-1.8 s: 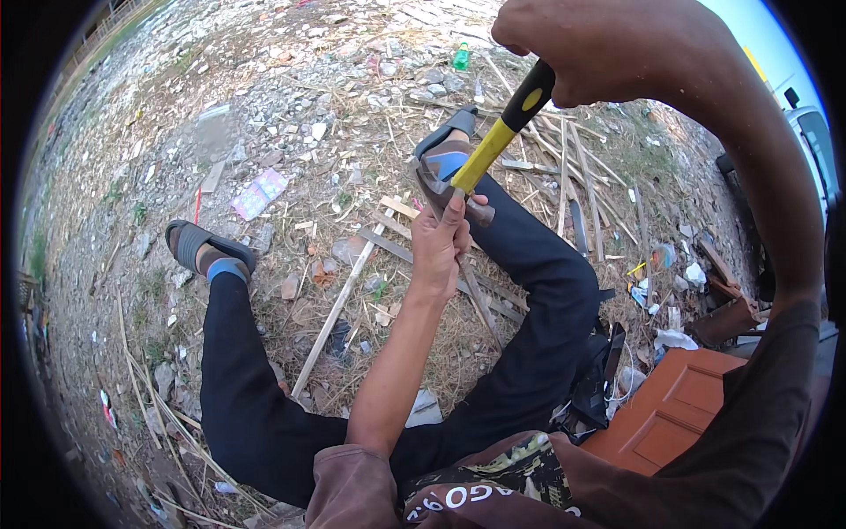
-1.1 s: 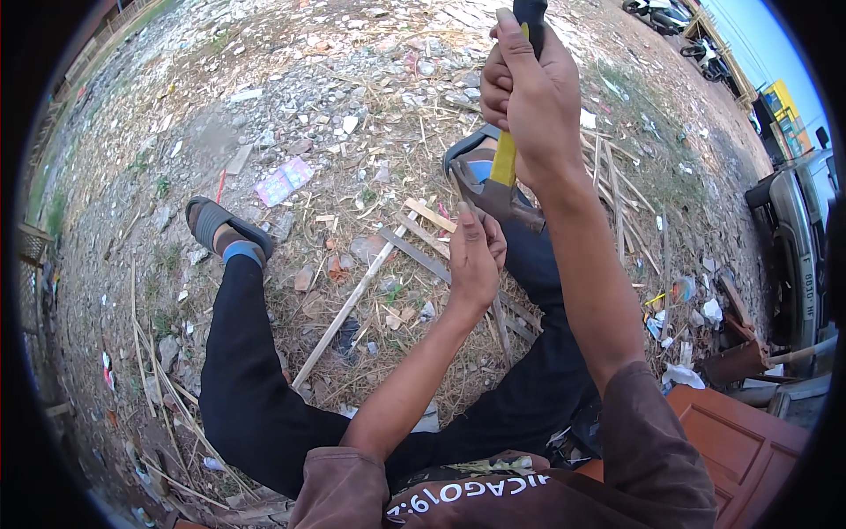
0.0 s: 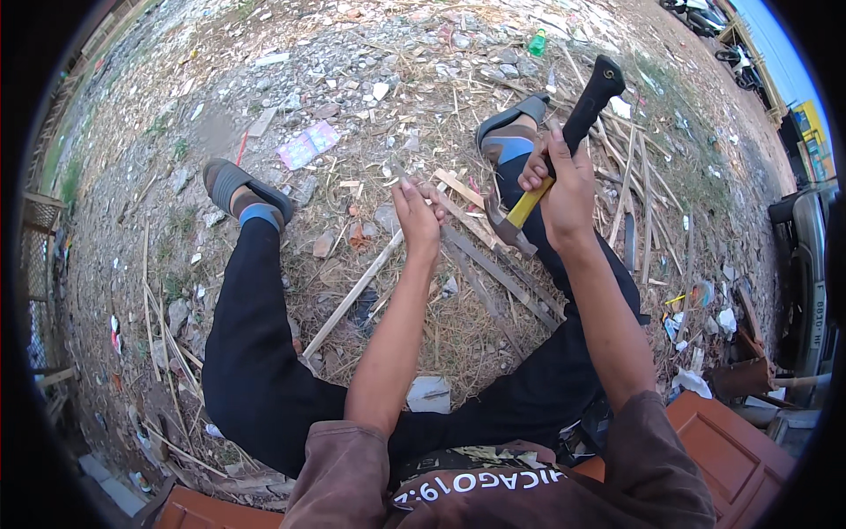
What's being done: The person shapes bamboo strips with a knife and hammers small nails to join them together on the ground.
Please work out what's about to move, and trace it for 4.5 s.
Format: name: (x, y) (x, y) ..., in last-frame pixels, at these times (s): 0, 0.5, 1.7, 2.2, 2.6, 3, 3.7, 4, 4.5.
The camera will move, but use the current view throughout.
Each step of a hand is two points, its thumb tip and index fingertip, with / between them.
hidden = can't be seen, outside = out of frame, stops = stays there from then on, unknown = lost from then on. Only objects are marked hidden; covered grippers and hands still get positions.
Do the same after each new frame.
claw hammer with yellow and black handle: (542, 185) (498, 249) (527, 289) (531, 318) (490, 239) (452, 233) (457, 240) stops
narrow grey-brown bamboo strip: (456, 258) (444, 262) (470, 278) (473, 280) (474, 280) (466, 273) stops
left hand: (407, 181)/(427, 186) (399, 208)/(405, 217) (435, 236)/(420, 241) stops
right hand: (557, 130)/(545, 152) (487, 247)/(495, 255) (526, 303)/(525, 296) (545, 343)/(551, 329) (504, 270)/(500, 258) (469, 258)/(468, 241) stops

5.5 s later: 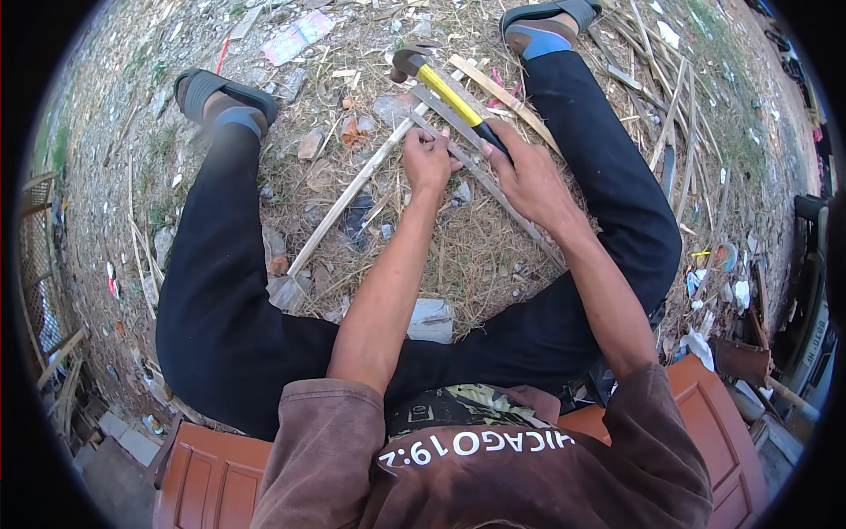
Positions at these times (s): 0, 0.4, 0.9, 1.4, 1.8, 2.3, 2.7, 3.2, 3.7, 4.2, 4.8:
claw hammer with yellow and black handle: (473, 120) (474, 135) (471, 130) (485, 100) (471, 126) (488, 111) (475, 150) (516, 134) (480, 151) (501, 119) (429, 100)
narrow grey-brown bamboo strip: (488, 184) (487, 180) (487, 181) (487, 186) (481, 178) (476, 183) (471, 171) (482, 180) (466, 177) stops
left hand: (446, 131)/(434, 139) (448, 132)/(436, 139) (447, 131)/(434, 139) (446, 132)/(433, 140) (446, 132)/(433, 140) (448, 131)/(434, 140) (450, 130)/(436, 139) (454, 129)/(434, 132) (425, 138)/(422, 145) (409, 145)/(393, 137) (403, 142)/(396, 138)
right hand: (490, 148)/(489, 126) (487, 159)/(487, 138) (488, 155)/(486, 132) (496, 135)/(499, 111) (482, 155)/(484, 132) (494, 148)/(498, 124) (484, 176)/(486, 153) (513, 164)/(515, 156) (486, 182)/(495, 169) (529, 100)/(543, 99) (445, 60)/(454, 47)

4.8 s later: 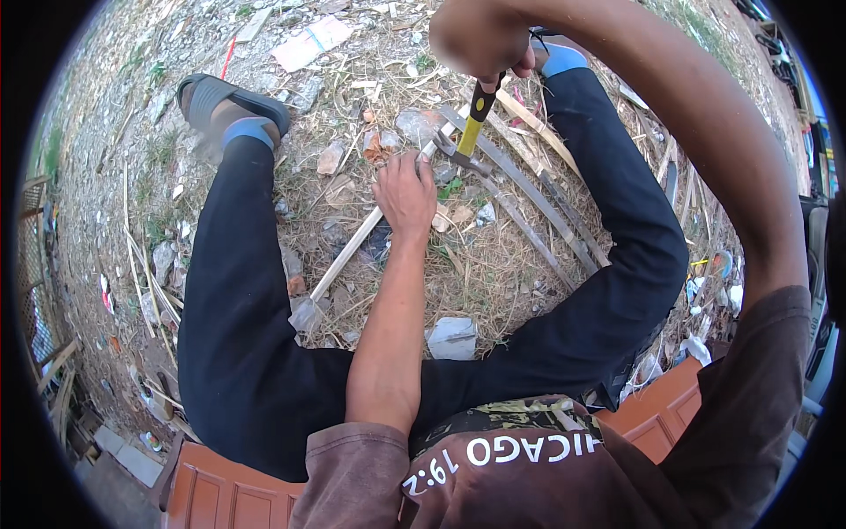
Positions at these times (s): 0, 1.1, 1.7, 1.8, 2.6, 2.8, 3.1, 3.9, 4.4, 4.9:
claw hammer with yellow and black handle: (475, 123) (453, 103) (508, 126) (513, 127) (667, 177) (661, 177) (613, 199) (567, 209) (535, 226) (514, 233)
narrow grey-brown bamboo strip: (509, 210) (509, 210) (509, 210) (509, 210) (674, 126) outside hidden hidden hidden hidden
left hand: (426, 158)/(417, 154) (425, 160)/(422, 155) (419, 161)/(414, 155) (420, 161)/(412, 154) outside unknown
right hand: (493, 83)/(503, 71) (392, 4)/(409, 26) (580, 72)/(567, 94) (597, 79)/(582, 101) (770, 201)/(743, 201) (768, 203)/(741, 204) (722, 189)/(695, 195) (634, 173)/(620, 191) (606, 186)/(596, 200) (583, 196)/(577, 201)

